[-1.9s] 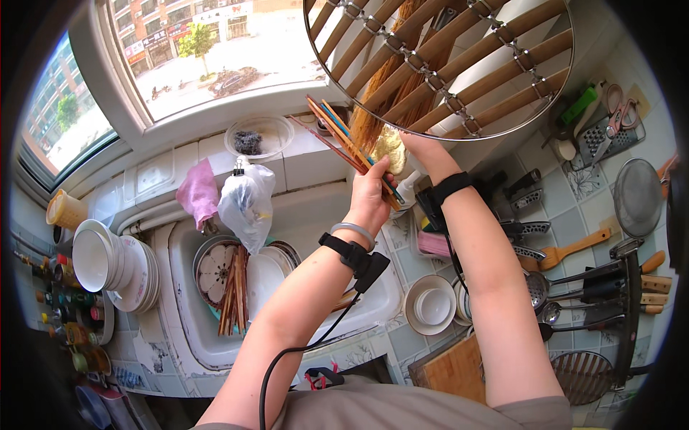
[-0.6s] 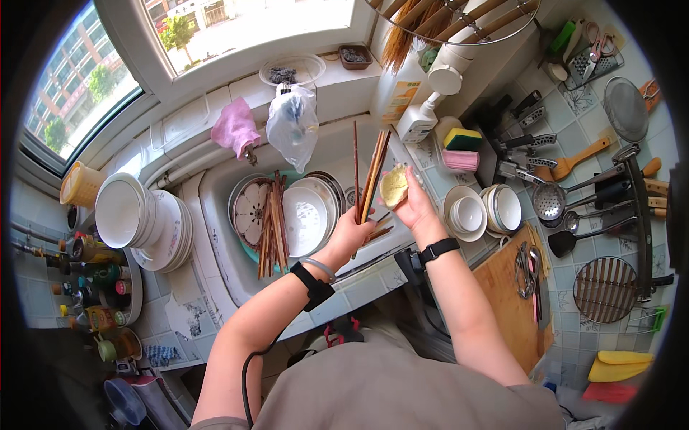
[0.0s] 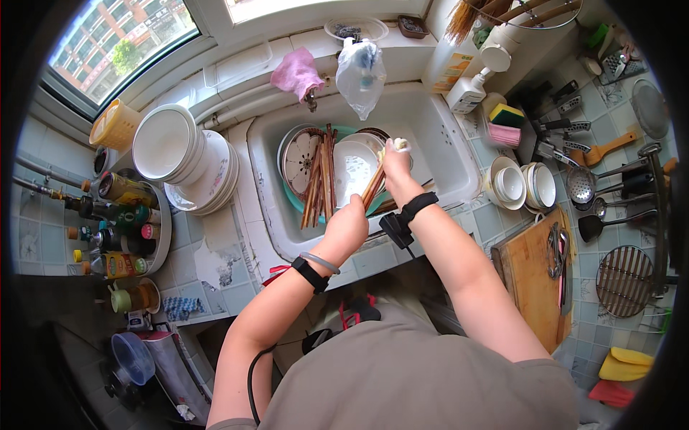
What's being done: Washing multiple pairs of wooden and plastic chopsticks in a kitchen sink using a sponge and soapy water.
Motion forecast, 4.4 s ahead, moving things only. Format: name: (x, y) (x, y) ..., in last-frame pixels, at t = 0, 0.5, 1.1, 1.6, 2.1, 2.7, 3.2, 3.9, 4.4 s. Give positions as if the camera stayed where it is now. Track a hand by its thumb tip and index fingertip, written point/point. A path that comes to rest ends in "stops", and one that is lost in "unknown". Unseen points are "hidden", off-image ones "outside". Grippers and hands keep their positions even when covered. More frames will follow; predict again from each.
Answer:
bunch of wooden and plastic chopsticks: (375, 183) (362, 190) (364, 192) (355, 189) (350, 177) (347, 199) (335, 189) (342, 195) (342, 189)
pale yellow dish sponge: (395, 148) (371, 164) (380, 158) (362, 172) (352, 175) (372, 159) (358, 168) (362, 157) (347, 179)
left hand: (361, 214)/(356, 210) (366, 220)/(362, 209) (352, 226)/(347, 215) (347, 220)/(341, 202) (342, 211)/(339, 191) (329, 226)/(334, 192) (325, 220)/(326, 191) (338, 226)/(332, 226) (341, 218)/(333, 212)
right hand: (384, 143)/(388, 143) (371, 152)/(362, 158) (379, 147)/(372, 154) (365, 158)/(358, 164) (341, 174)/(349, 171) (363, 155)/(362, 156) (351, 159)/(347, 160) (356, 150)/(350, 155) (345, 164)/(340, 168)

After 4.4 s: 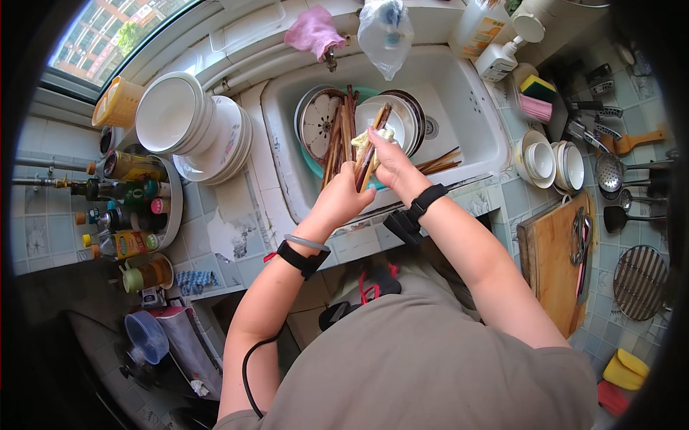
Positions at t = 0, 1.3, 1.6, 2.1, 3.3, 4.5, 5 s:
bunch of wooden and plastic chopsticks: (367, 154) (352, 153) (346, 142) (358, 168) (356, 172) (352, 153) (350, 147)
pale yellow dish sponge: (372, 143) (360, 137) (350, 150) (376, 121) (384, 122) (353, 149) (351, 148)
left hand: (365, 185)/(357, 178) (353, 193)/(346, 185) (341, 187)/(336, 183) (353, 200)/(355, 184) (344, 203)/(340, 176) (343, 165)/(349, 184) (347, 174)/(339, 183)
right hand: (370, 127)/(364, 131) (357, 127)/(353, 127) (335, 159)/(345, 145) (377, 108)/(366, 114) (370, 115)/(376, 125) (349, 131)/(346, 133) (340, 149)/(339, 148)

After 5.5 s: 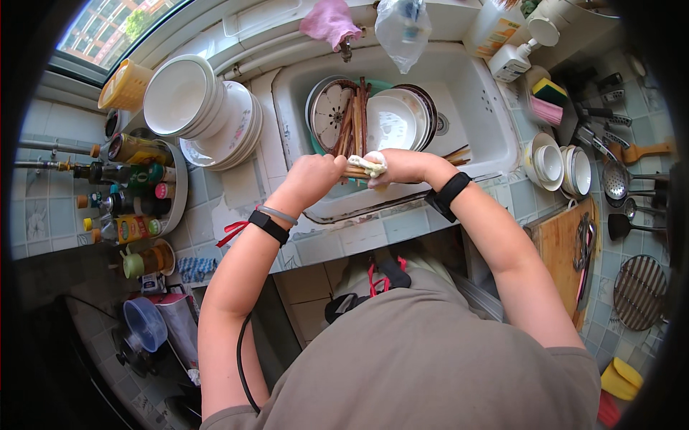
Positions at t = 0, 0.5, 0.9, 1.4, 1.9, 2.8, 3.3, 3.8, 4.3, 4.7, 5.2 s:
bunch of wooden and plastic chopsticks: (355, 171) (348, 132) (365, 145) (368, 145) (358, 139) (362, 154) (364, 154) (364, 142) (366, 129) (370, 143) (367, 134)
pale yellow dish sponge: (369, 164) (387, 139) (389, 117) (393, 121) (369, 129) (386, 121) (399, 121) (383, 131) (364, 149) (377, 126) (365, 134)
left hand: (336, 177)/(332, 170) (335, 164)/(325, 166) (364, 167)/(363, 176) (367, 170)/(365, 177) (364, 165)/(361, 170) (362, 182)/(360, 191) (357, 184)/(355, 189) (362, 167)/(359, 173) (350, 179)/(344, 173) (374, 181)/(367, 178) (362, 151)/(367, 173)
right hand: (370, 186)/(369, 174) (392, 118)/(379, 125) (379, 112)/(374, 116) (385, 114)/(378, 115) (362, 128)/(365, 114) (380, 118)/(385, 110) (400, 104)/(386, 112) (371, 125)/(366, 127) (354, 141)/(351, 141) (369, 117)/(367, 113) (362, 124)/(357, 124)

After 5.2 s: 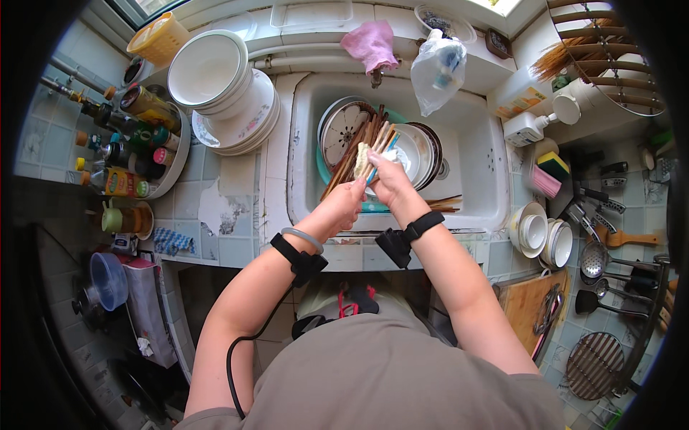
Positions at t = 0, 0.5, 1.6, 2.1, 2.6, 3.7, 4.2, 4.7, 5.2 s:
bunch of wooden and plastic chopsticks: (372, 161) (371, 175) (363, 164) (375, 181) (367, 171) (359, 162) (365, 180) (365, 168) (362, 163)
pale yellow dish sponge: (370, 160) (394, 135) (374, 153) (411, 146) (389, 158) (358, 167) (395, 147) (407, 143) (364, 159)
left hand: (364, 177)/(363, 199) (368, 196)/(363, 211) (357, 187)/(353, 188) (350, 201)/(343, 207) (353, 185)/(349, 196) (348, 184)/(343, 193) (342, 194)/(336, 199) (345, 186)/(343, 192) (344, 187)/(340, 188)
right hand: (370, 150)/(365, 148) (385, 132)/(387, 131) (355, 157)/(366, 140) (399, 134)/(400, 144) (374, 159)/(380, 147) (348, 180)/(346, 159) (383, 147)/(390, 136) (398, 142)/(402, 132) (351, 166)/(355, 147)

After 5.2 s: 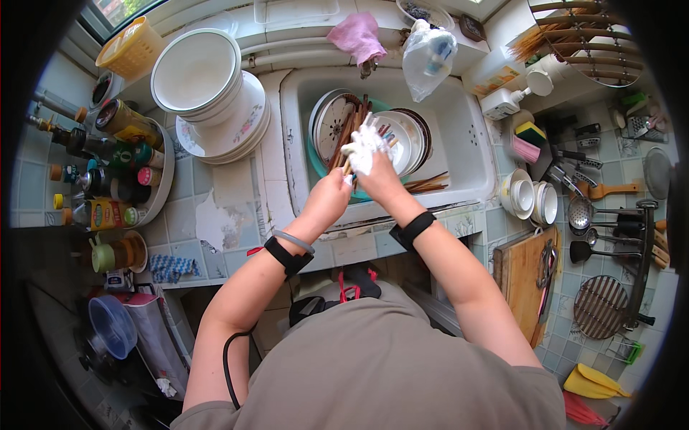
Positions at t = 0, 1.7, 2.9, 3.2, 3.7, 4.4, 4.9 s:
bunch of wooden and plastic chopsticks: (362, 154) (376, 160) (373, 167) (367, 163) (365, 162) (370, 147) (370, 152)
pale yellow dish sponge: (363, 149) (397, 143) (405, 134) (397, 145) (379, 142) (365, 152) (386, 141)
left hand: (348, 179)/(344, 182) (363, 187)/(357, 185) (356, 197)/(349, 187) (350, 194)/(350, 170) (360, 185)/(357, 165) (352, 177)/(346, 166) (358, 182)/(353, 182)
right hand: (352, 158)/(351, 139) (391, 134)/(384, 140) (390, 130)/(391, 130) (396, 132)/(383, 141) (374, 138)/(393, 127) (361, 141)/(362, 141) (377, 129)/(373, 131)

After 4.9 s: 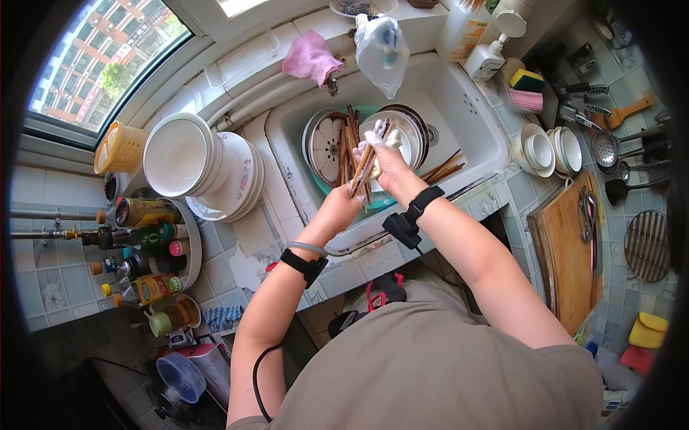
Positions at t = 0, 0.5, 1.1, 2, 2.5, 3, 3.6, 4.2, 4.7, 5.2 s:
bunch of wooden and plastic chopsticks: (365, 163) (365, 151) (373, 183) (368, 150) (369, 149) (378, 168) (377, 175) (377, 181) (367, 176) (372, 184)
pale yellow dish sponge: (378, 146) (364, 157) (383, 176) (366, 168) (368, 169) (387, 141) (394, 142) (398, 150) (372, 168) (392, 139)
left hand: (363, 197)/(359, 198) (347, 190)/(343, 185) (352, 175)/(358, 162) (370, 195)/(366, 193) (368, 200)/(365, 203) (377, 204)/(377, 197) (361, 208)/(357, 198) (357, 218)/(354, 211) (351, 217)/(350, 195) (371, 225)/(369, 215)
right hand: (364, 139)/(362, 141) (350, 157)/(351, 156) (390, 195)/(383, 185) (352, 163)/(355, 161) (353, 161)/(357, 161) (389, 114)/(389, 124) (386, 129)/(387, 133) (389, 146)/(386, 144) (357, 170)/(360, 166) (384, 134)/(380, 133)

